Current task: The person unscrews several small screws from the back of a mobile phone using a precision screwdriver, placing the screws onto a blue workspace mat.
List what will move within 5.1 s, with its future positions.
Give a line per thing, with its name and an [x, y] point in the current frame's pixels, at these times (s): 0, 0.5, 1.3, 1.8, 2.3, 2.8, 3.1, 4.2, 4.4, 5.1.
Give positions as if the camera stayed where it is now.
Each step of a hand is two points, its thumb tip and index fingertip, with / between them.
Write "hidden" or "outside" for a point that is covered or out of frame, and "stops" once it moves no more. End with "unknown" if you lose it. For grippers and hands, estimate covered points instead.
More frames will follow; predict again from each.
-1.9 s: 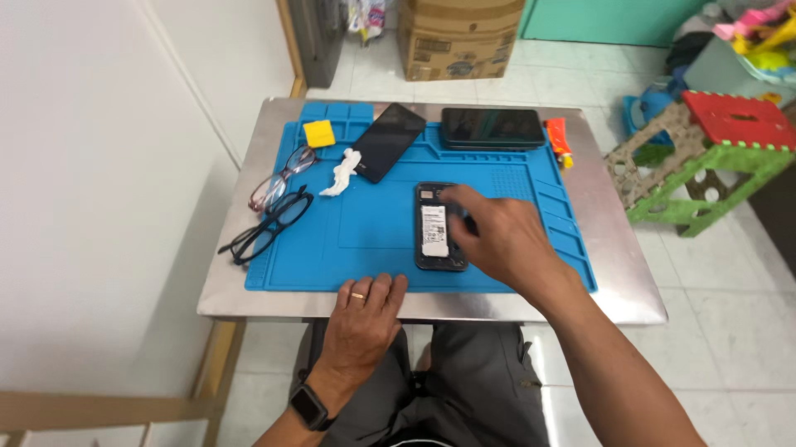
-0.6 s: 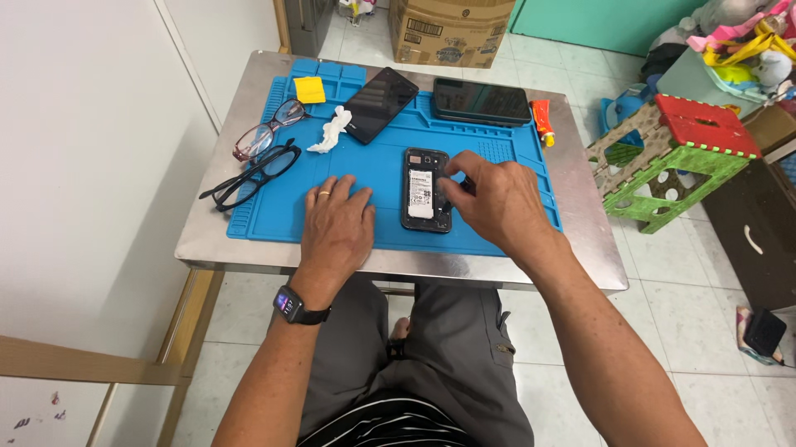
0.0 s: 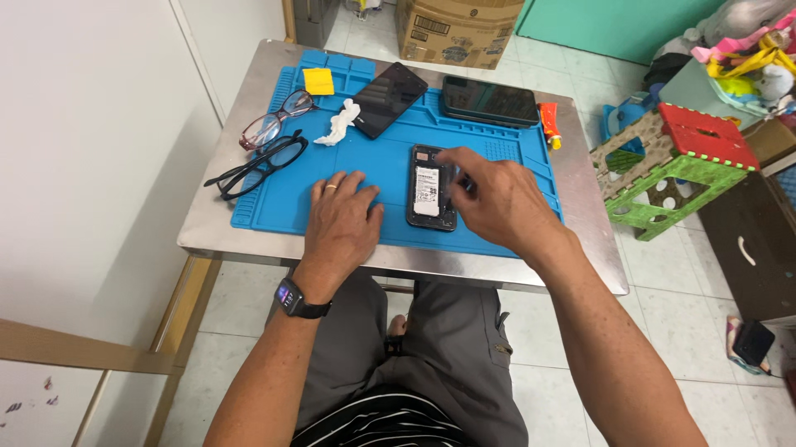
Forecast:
right hand: [458, 191]/[440, 159] [460, 190]/[444, 163] [462, 192]/[448, 159] [454, 181]/[448, 161] [458, 177]/[448, 167] [451, 184]/[443, 172] [443, 180]/[435, 168] [454, 183]/[437, 166] [452, 183]/[439, 164] [447, 191]/[424, 162]

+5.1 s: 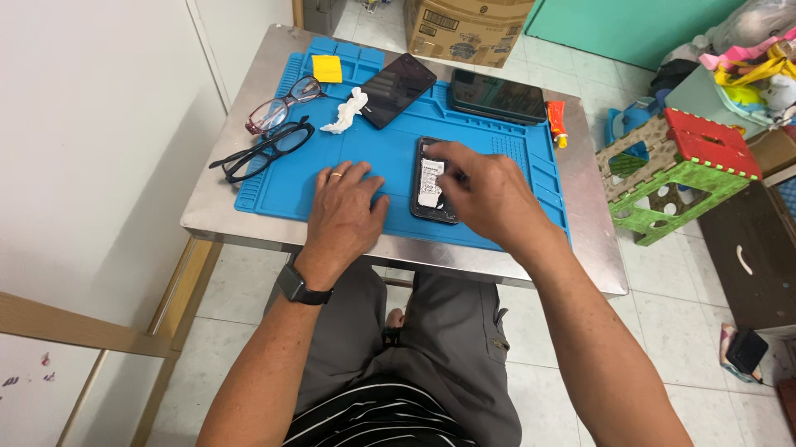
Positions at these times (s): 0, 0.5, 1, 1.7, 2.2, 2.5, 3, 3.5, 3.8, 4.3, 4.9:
left hand: [384, 198]/[381, 184] [385, 200]/[380, 185] [386, 200]/[381, 185] [385, 200]/[381, 185] [386, 201]/[381, 186] [385, 201]/[380, 186] [387, 200]/[382, 184] [385, 200]/[381, 185] [385, 203]/[398, 191] stops
right hand: [452, 182]/[431, 153] [438, 169]/[448, 156] [454, 166]/[450, 160] [438, 168]/[431, 142] [440, 184]/[418, 141] [444, 161]/[437, 148] [445, 183]/[423, 146] [451, 175]/[430, 150] [448, 176]/[440, 154] [452, 175]/[443, 145] [452, 179]/[430, 152]

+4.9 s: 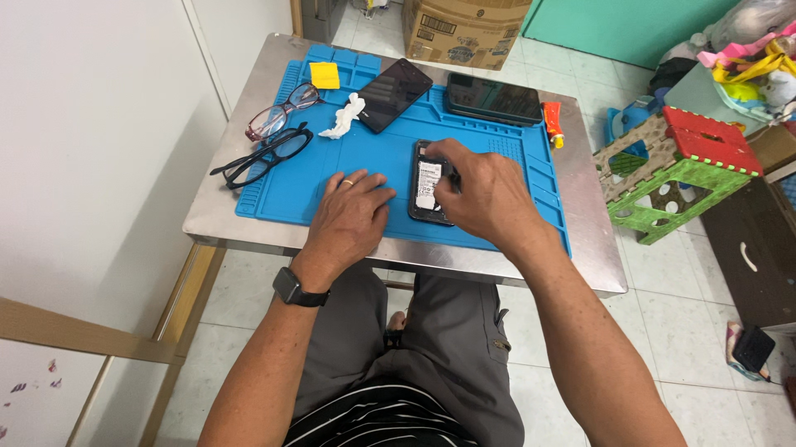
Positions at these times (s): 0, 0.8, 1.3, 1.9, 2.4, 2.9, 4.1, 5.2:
black precision screwdriver: [453, 179] [457, 174] [458, 178] [451, 182] [438, 186] [448, 174] [458, 167] [454, 178]
right hand: [448, 180]/[426, 154] [451, 172]/[438, 162] [449, 179]/[437, 146] [445, 184]/[427, 156] [435, 193]/[403, 163] [445, 185]/[429, 154] [450, 179]/[444, 144] [442, 182]/[425, 164]

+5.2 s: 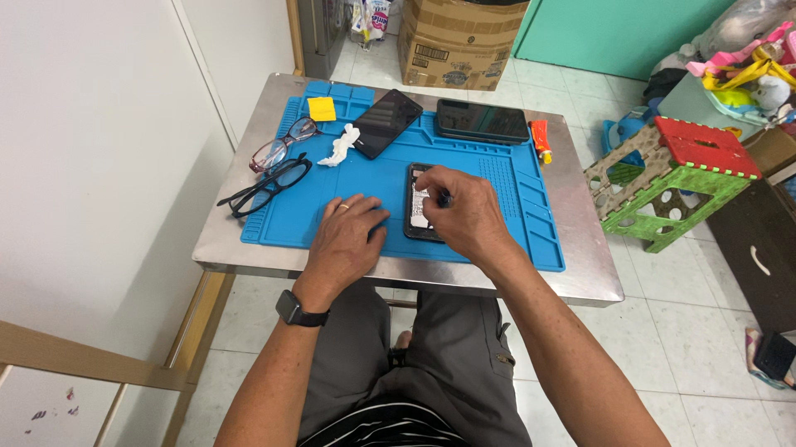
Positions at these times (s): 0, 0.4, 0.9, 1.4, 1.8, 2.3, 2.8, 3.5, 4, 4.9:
black precision screwdriver: [442, 197] [439, 194] [446, 192] [439, 194] [438, 199] [440, 192] [443, 188] [467, 137] [464, 143] [456, 138]
left hand: [384, 230]/[390, 217] [382, 229]/[388, 217] [383, 230]/[389, 217] [383, 231]/[388, 218] [383, 231]/[390, 217] [382, 230]/[388, 218] [384, 224]/[388, 215] [409, 162]/[425, 156] [411, 160]/[427, 151] [410, 167]/[419, 161]
right hand: [431, 202]/[414, 186] [429, 193]/[429, 185] [436, 190]/[435, 184] [428, 193]/[419, 176] [431, 205]/[411, 171] [430, 195]/[423, 178] [425, 193]/[415, 163] [461, 126]/[452, 104] [458, 132]/[447, 116] [447, 142]/[440, 119]

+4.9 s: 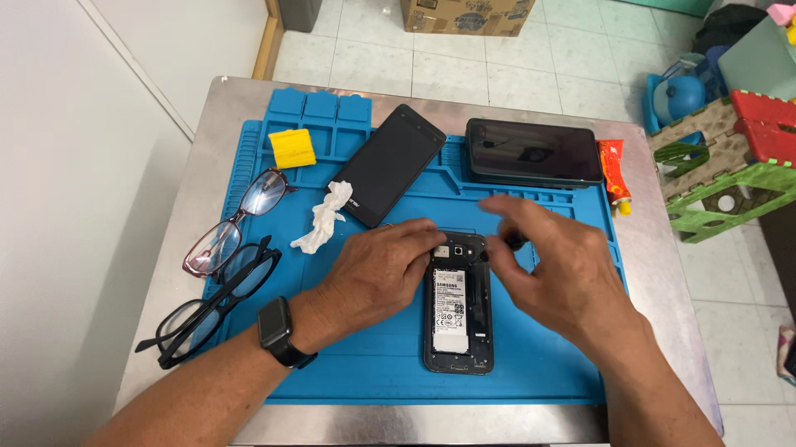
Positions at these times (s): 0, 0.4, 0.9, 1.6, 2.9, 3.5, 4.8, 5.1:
black precision screwdriver: [511, 238] [509, 242] [483, 247] [516, 246] [515, 245] [516, 247] [506, 248] [514, 252]
left hand: [430, 254]/[443, 236] [415, 232]/[430, 195] [404, 223]/[419, 189] [411, 225]/[423, 197] [400, 250]/[409, 246] [407, 254]/[409, 246] [402, 255]/[407, 250] [406, 256]/[412, 245]
right hand: [495, 237]/[485, 204] [496, 241]/[485, 203] [474, 249]/[457, 223] [487, 224]/[496, 210] [491, 229]/[497, 206] [485, 230]/[500, 217] [504, 232]/[482, 213] [483, 240]/[493, 211]

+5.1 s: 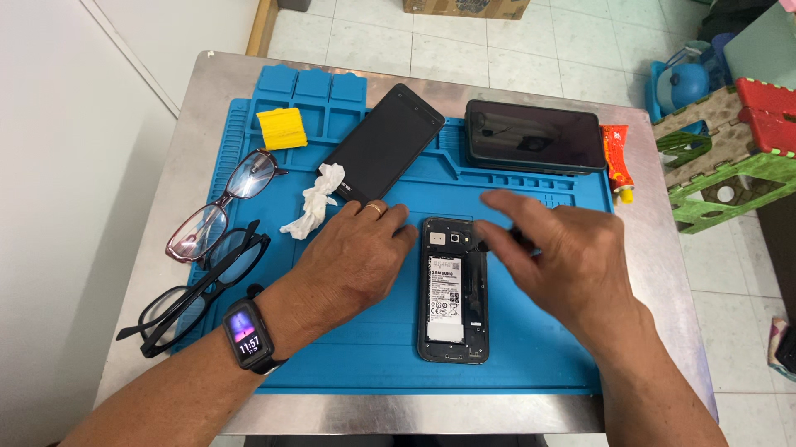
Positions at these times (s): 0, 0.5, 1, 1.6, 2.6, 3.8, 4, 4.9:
right hand: [480, 227]/[491, 197] [489, 225]/[482, 201] [484, 226]/[486, 205] [497, 226]/[478, 201] [486, 225]/[479, 203] [490, 237]/[474, 199] [501, 242]/[470, 202] [493, 221]/[479, 194]

